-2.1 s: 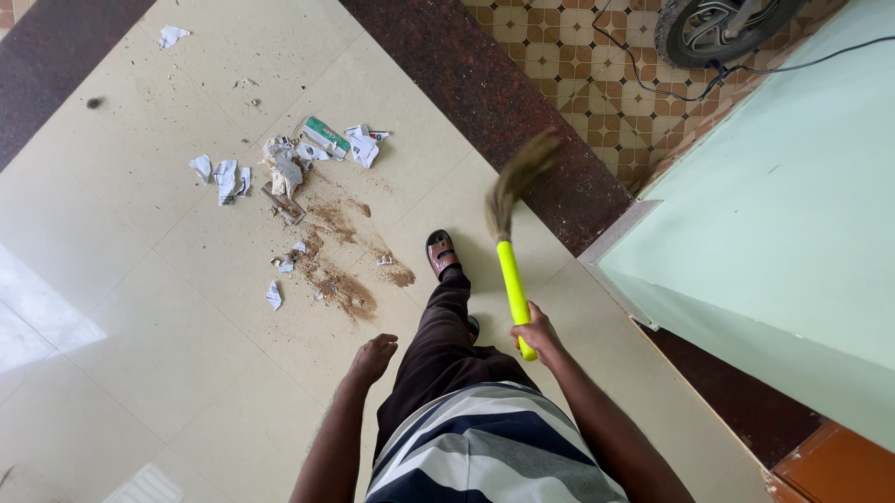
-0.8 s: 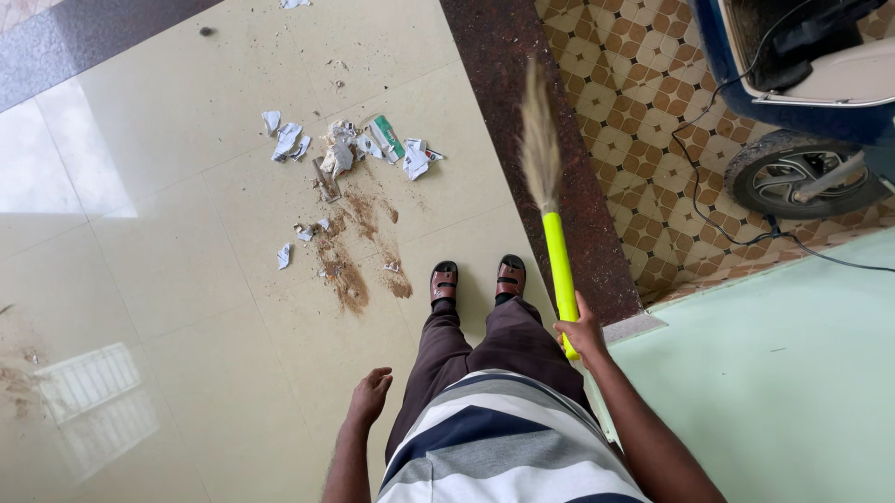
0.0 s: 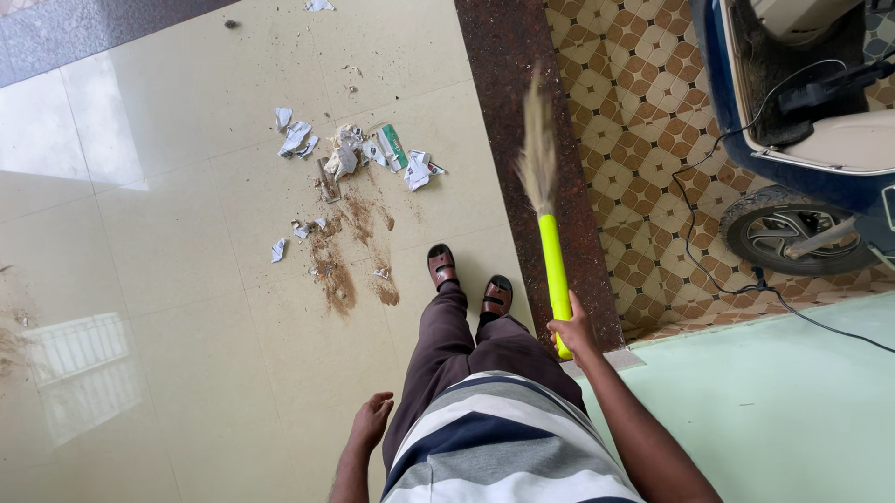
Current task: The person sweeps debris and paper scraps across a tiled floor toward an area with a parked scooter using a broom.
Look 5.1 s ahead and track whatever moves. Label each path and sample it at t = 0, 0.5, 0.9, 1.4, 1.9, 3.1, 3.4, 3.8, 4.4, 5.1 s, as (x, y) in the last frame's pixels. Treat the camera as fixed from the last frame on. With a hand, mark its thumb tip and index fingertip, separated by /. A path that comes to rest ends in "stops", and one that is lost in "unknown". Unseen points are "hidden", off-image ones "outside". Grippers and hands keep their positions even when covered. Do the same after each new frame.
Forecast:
grass broom with neon yellow handle: (547, 218) (501, 181) (531, 153) (456, 102) (503, 72) (411, 34) (403, 62) (487, 191) (471, 56) (447, 94)
pile of paper scraps and dirt: (347, 168) (347, 168) (347, 168) (347, 168) (347, 168) (347, 168) (347, 168) (347, 168) (336, 131) (317, 95)
left hand: (393, 397)/(393, 391) (398, 340)/(399, 335) (389, 334)/(390, 333) (419, 264)/(420, 261) (431, 282)/(430, 284) (504, 264)/(502, 269) (535, 281)/(532, 283) (566, 292)/(562, 292) (598, 297)/(593, 298) (599, 260)/(592, 265)
right hand: (551, 327)/(571, 289) (534, 266)/(547, 232) (535, 240)/(553, 211) (507, 186)/(520, 151) (533, 137)/(535, 115) (514, 71)/(493, 44) (526, 67)/(493, 47) (565, 126)/(538, 118) (553, 28)/(544, 10) (559, 46)/(532, 35)

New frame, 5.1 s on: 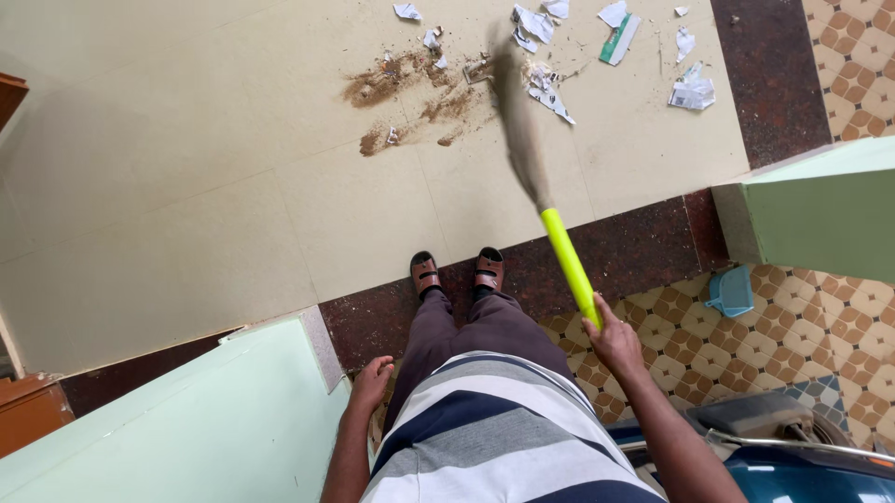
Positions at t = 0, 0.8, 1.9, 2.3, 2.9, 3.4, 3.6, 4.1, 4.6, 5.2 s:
grass broom with neon yellow handle: (548, 212) (572, 175) (399, 229) (462, 160) (510, 92) (347, 195) (361, 186) (443, 93) (462, 67) (311, 145)
pile of paper scraps and dirt: (545, 70) (544, 67) (612, 14) (612, 14) outside outside outside outside outside outside
left hand: (391, 364)/(390, 357) (390, 386)/(389, 379) (375, 351)/(375, 345) (333, 344)/(335, 340) (325, 286)/(328, 282) (326, 302)/(327, 299) (316, 308)/(319, 305) (313, 301)/(316, 299) (312, 293)/(315, 290) (303, 275)/(306, 273)
right hand: (586, 320)/(600, 293) (593, 251)/(610, 235) (466, 259)/(460, 239) (498, 224)/(513, 211) (513, 193)/(536, 180) (421, 237)/(422, 213) (420, 225)/(425, 204) (463, 164)/(484, 155) (476, 170)/(500, 153) (371, 181)/(371, 160)

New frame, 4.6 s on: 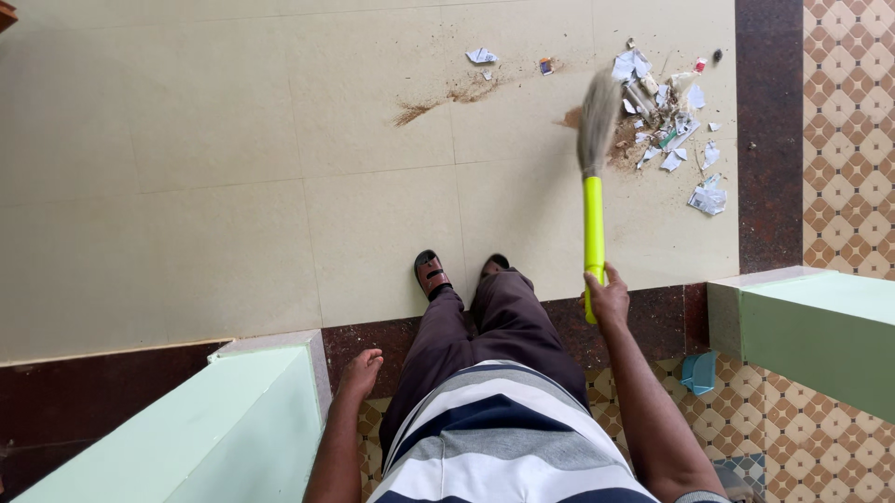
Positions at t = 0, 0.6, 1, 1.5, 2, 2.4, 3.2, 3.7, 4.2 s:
grass broom with neon yellow handle: (592, 179) (420, 211) (530, 153) (666, 110) (545, 87) (433, 103) (610, 16) (417, 4) (469, 16)
pile of paper scraps and dirt: (663, 115) (677, 96) (677, 96) (699, 82) (659, 111) stops
left hand: (383, 358)/(380, 352) (383, 341)/(379, 335) (388, 328)/(384, 324) (405, 245)/(401, 242) (404, 237)/(401, 235) (373, 212)/(370, 211) (332, 145)/(332, 147) (333, 140)/(334, 143) (302, 137)/(303, 141)
right hand: (586, 277)/(606, 264) (478, 262)/(476, 239) (548, 224)/(560, 216) (625, 208)/(643, 204) (570, 196)/(581, 177) (486, 161)/(485, 144) (575, 94)/(594, 99) (458, 91)/(470, 71) (490, 87)/(508, 86)

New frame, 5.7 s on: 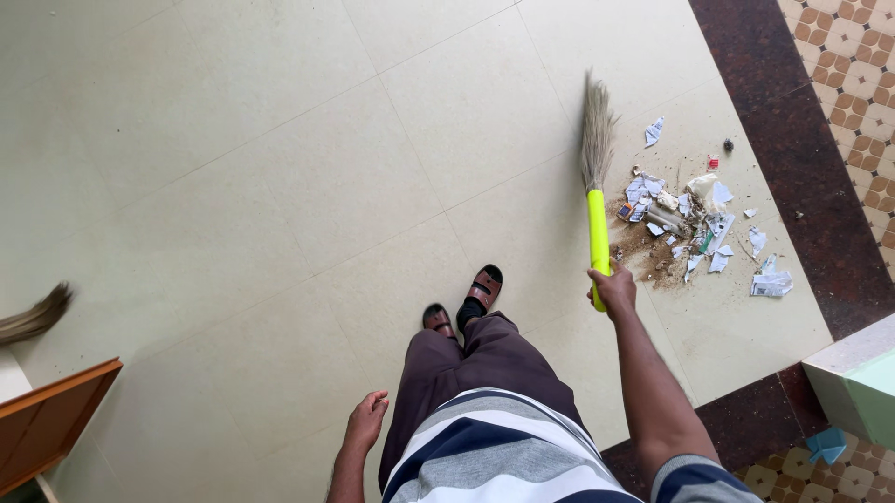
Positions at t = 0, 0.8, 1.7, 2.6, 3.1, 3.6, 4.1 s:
grass broom with neon yellow handle: (596, 193) (444, 167) (454, 109) (635, 53) (775, 58) (672, 181) (512, 189)
pile of paper scraps and dirt: (685, 221) (685, 221) (685, 221) (685, 221) (685, 221) outside outside
left hand: (386, 397)/(385, 389) (333, 290)/(333, 286) (342, 222)/(344, 222) (381, 118)/(378, 121) (435, 57)/(430, 61) outside/(475, 5) outside
right hand: (587, 275)/(610, 259) (485, 235)/(497, 218) (473, 211)/(496, 192) (611, 122)/(628, 127) (680, 129)/(701, 142) (566, 197)/(573, 218) (484, 159)/(474, 170)

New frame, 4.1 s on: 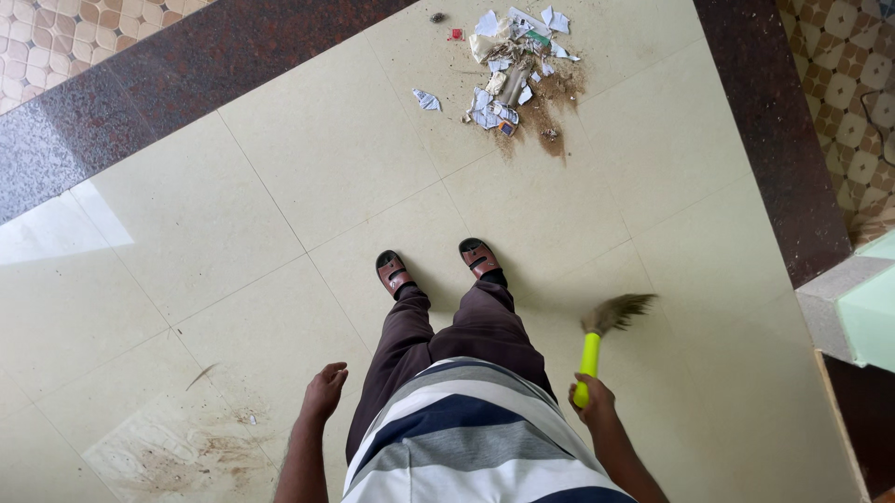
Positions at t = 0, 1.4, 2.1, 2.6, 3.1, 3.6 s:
grass broom with neon yellow handle: (593, 335) (483, 231) (505, 205) (556, 251) (521, 86) (621, 154)
pile of paper scraps and dirt: (515, 67) (515, 67) (515, 67) (515, 67) outside outside
left hand: (348, 368)/(345, 362) (329, 363)/(330, 357) (335, 357)/(335, 349) (347, 359)/(345, 353) (383, 295)/(380, 291) (407, 274)/(401, 270)
right hand: (571, 366)/(577, 371) (469, 295)/(477, 291) (506, 318)/(526, 289) (530, 294)/(537, 292) (506, 179)/(512, 168) (605, 268)/(624, 245)

